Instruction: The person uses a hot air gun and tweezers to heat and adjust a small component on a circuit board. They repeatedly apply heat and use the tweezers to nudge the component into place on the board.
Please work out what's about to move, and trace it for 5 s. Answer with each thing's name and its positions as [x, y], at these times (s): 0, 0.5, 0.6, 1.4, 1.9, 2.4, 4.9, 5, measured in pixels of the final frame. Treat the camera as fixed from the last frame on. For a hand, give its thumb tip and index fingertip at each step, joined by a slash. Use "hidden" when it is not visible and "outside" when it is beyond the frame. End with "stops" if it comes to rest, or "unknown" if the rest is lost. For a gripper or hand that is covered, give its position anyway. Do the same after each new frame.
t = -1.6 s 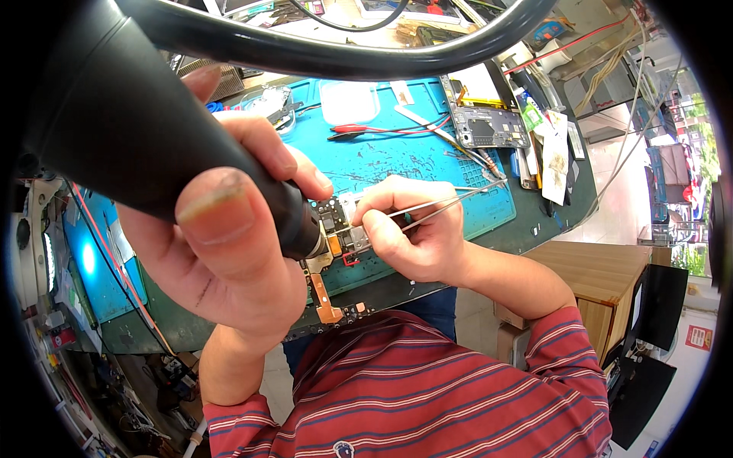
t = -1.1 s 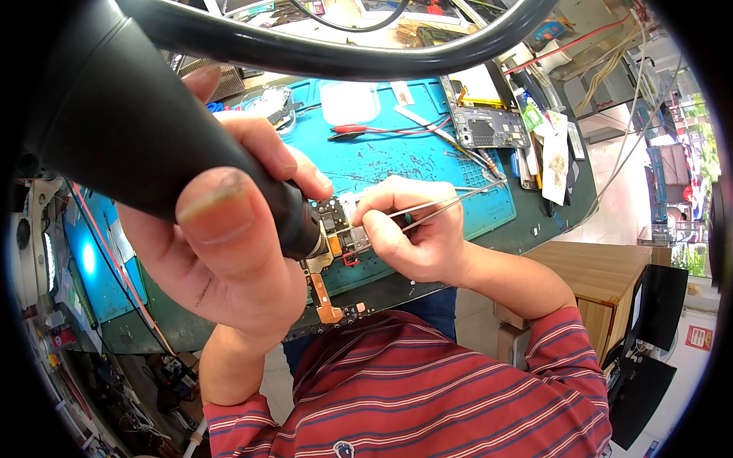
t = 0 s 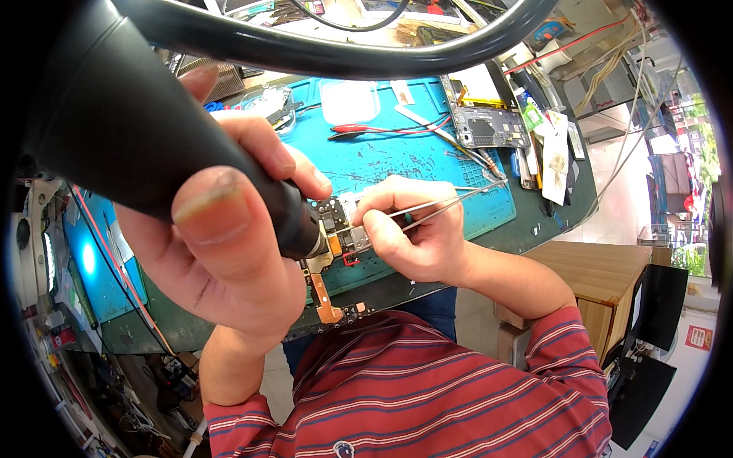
black hot air gun: [163, 132] [166, 130] [166, 130] [168, 134] [144, 99] [138, 99] [139, 137] [138, 135]
metal tweezers: [417, 212] [419, 212] [421, 212] [422, 200] [421, 194] [418, 199] stops
left hand: [164, 211]/[202, 78] [162, 212]/[212, 77] [164, 211]/[212, 73] [194, 213]/[212, 77] [233, 232]/[220, 84] [230, 236]/[218, 86] [162, 232]/[195, 84] [160, 233]/[192, 84]
right hand: [368, 221]/[362, 219] [375, 218]/[364, 218] [375, 215]/[365, 217] [378, 207]/[369, 211] [382, 201]/[371, 210] [375, 208]/[366, 213] [368, 212]/[362, 215] [368, 212]/[362, 215]

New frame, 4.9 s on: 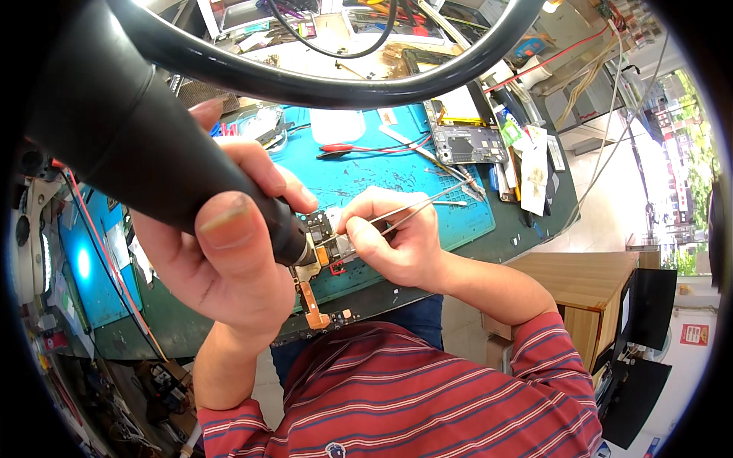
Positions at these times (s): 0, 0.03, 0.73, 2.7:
black hot air gun: [163, 149] [161, 147] [124, 158] [172, 160]
metal tweezers: [395, 215] [396, 215] [399, 224] [398, 232]
left hand: [190, 224]/[205, 106] [187, 225]/[203, 106] [166, 203]/[189, 112] [146, 222]/[251, 172]

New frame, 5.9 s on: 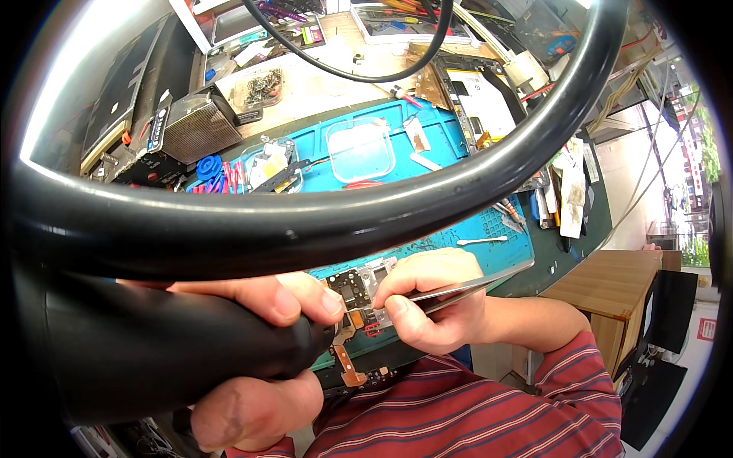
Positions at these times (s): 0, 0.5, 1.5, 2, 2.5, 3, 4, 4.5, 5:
black hot air gun: [166, 341] [167, 341] [167, 340] [165, 372] [115, 316] [76, 398] hidden hidden hidden
metal tweezers: [441, 295] [441, 295] [441, 294] [451, 289] [456, 277] [432, 264] [130, 319] [127, 292] [138, 312]
circuit board in metal clamp holder: [361, 305] [361, 305] [361, 305] [361, 305] [361, 305] [373, 297] [102, 317] [103, 297] [103, 317]
left hand: outside/[240, 271] [173, 448]/[225, 251] [180, 439]/[196, 215] outside/[170, 221] [197, 438]/[177, 237] outside/[140, 382] unknown
right hand: [390, 299]/[388, 301] [390, 301]/[388, 300] [390, 300]/[388, 299] [401, 294]/[394, 295] [422, 306]/[427, 260] [408, 297]/[414, 265] [123, 325]/[110, 298] [124, 299]/[108, 274] [125, 306]/[113, 283]

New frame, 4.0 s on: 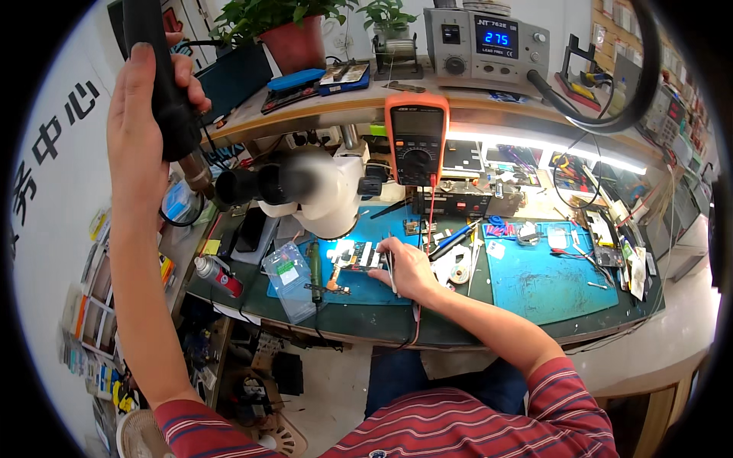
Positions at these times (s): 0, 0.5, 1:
black hot air gun: [170, 97] [255, 217] [247, 178]
metal tweezers: [391, 270] [396, 256] [398, 272]
circuit board in metal clamp holder: [359, 256] [362, 247] [341, 261]
left hand: [146, 50]/[184, 46] [222, 177]/[230, 165] [289, 209]/[272, 188]

